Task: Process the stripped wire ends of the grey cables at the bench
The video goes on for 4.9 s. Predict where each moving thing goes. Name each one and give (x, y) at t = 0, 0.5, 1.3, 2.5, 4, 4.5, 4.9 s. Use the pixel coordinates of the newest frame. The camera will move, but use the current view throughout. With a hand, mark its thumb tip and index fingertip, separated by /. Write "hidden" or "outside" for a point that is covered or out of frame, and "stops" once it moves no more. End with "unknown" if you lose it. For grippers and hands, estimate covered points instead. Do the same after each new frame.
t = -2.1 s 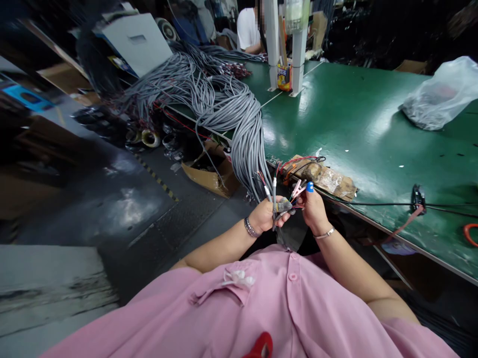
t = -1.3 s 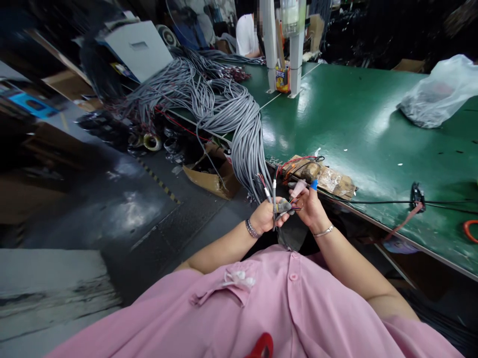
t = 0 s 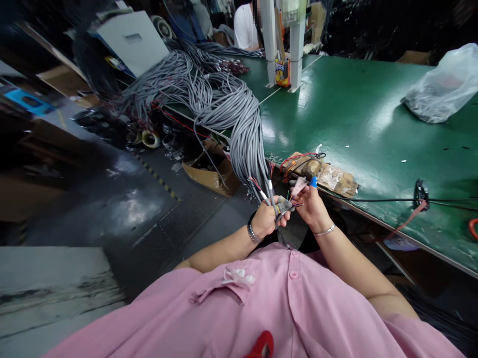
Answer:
right hand: (313, 179)/(298, 187) (306, 181)/(296, 186) (312, 185)/(294, 193) (293, 205)/(292, 207) (305, 181)/(296, 188) (303, 180)/(297, 188) (302, 182)/(295, 185)

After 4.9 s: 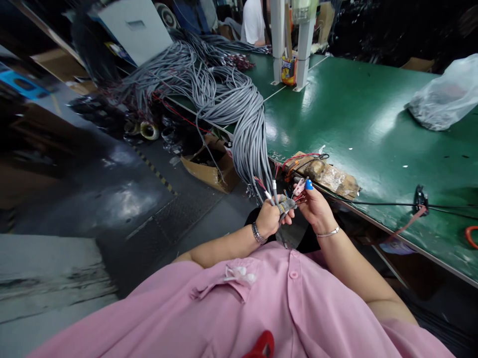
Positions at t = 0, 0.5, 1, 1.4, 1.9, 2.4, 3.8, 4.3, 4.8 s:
bunch of grey cables with stripped ends: (275, 201) (275, 201) (274, 202) (276, 206) (273, 208) (267, 204) (276, 211) stops
left hand: (294, 201)/(292, 208) (294, 202)/(292, 210) (293, 206)/(289, 212) (294, 209)/(290, 217) (290, 210)/(286, 219) (284, 205)/(283, 210) (293, 214)/(290, 221) (294, 218)/(289, 221) (291, 220)/(287, 224)
right hand: (307, 182)/(298, 185) (309, 182)/(299, 185) (304, 191)/(295, 198) (294, 205)/(295, 207) (291, 206)/(293, 209) (308, 193)/(296, 200) (300, 210)/(298, 213) (297, 211)/(296, 215) (294, 212)/(295, 216)

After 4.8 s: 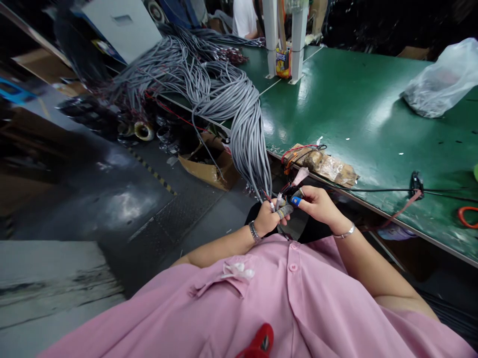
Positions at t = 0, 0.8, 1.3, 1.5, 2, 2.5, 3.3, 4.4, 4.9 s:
bunch of grey cables with stripped ends: (276, 204) (273, 200) (270, 198) (269, 197) (268, 196) (269, 196) (279, 190) (274, 193) (274, 189)
left hand: (292, 209)/(288, 214) (291, 201)/(288, 208) (287, 198)/(287, 204) (286, 196)/(285, 202) (284, 193)/(283, 199) (284, 193)/(283, 199) (296, 191)/(294, 197) (291, 195)/(289, 201) (289, 188)/(289, 192)
right hand: (295, 201)/(295, 204) (293, 199)/(293, 200) (289, 194)/(290, 197) (290, 193)/(292, 196) (291, 194)/(293, 197) (298, 190)/(300, 194) (311, 167)/(299, 177) (313, 169)/(299, 177) (310, 172)/(302, 179)

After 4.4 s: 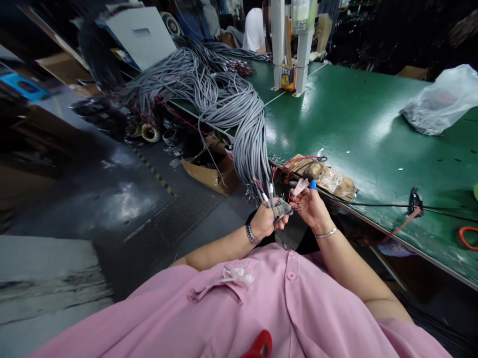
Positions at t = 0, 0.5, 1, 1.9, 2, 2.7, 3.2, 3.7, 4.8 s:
bunch of grey cables with stripped ends: (273, 203) (273, 199) (273, 199) (275, 201) (274, 201) (270, 205) (280, 210) (270, 203) (270, 203)
left hand: (289, 206)/(287, 212) (288, 199)/(288, 203) (289, 201)/(288, 205) (292, 198)/(291, 202) (293, 199)/(290, 203) (287, 206)/(285, 211) (296, 216)/(292, 221) (288, 204)/(286, 209) (287, 205)/(285, 210)
right hand: (312, 182)/(298, 188) (309, 184)/(301, 191) (312, 180)/(299, 187) (311, 179)/(295, 187) (310, 178)/(295, 185) (302, 196)/(292, 201) (291, 208)/(291, 211) (311, 187)/(297, 194) (309, 196)/(296, 200)

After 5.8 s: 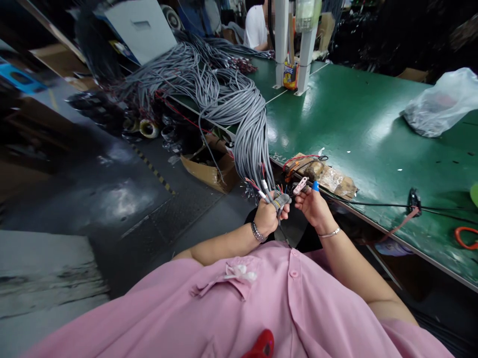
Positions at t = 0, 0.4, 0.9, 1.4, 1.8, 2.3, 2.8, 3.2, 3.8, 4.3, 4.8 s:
left hand: (287, 195)/(286, 201) (290, 196)/(288, 201) (288, 199)/(285, 205) (287, 203)/(285, 209) (292, 207)/(287, 212) (285, 196)/(284, 203) (286, 200)/(285, 207) (286, 200)/(284, 208) (287, 203)/(283, 209) (294, 195)/(290, 201) (291, 198)/(286, 204)
right hand: (313, 183)/(299, 190) (311, 181)/(300, 189) (315, 183)/(298, 190) (292, 204)/(293, 204) (293, 203)/(294, 205) (295, 202)/(296, 205) (294, 202)/(294, 204) (294, 204)/(293, 202) (297, 200)/(295, 202) (311, 179)/(301, 187) (317, 181)/(301, 188)

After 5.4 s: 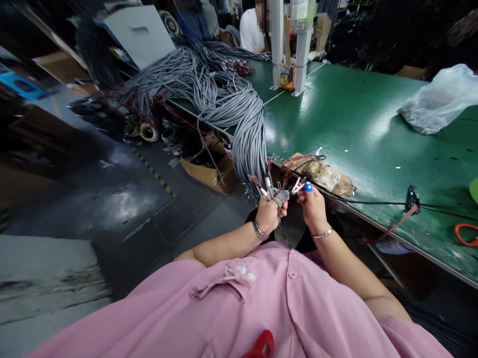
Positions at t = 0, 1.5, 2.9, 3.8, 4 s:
bunch of grey cables with stripped ends: (271, 195) (260, 211) (258, 243) (276, 213) (276, 213)
left hand: (288, 192)/(285, 198) (273, 207)/(282, 206) unknown
right hand: (308, 183)/(301, 188) (306, 211)/(303, 210) (280, 244)/(275, 236) (297, 210)/(297, 211) (296, 210)/(296, 210)

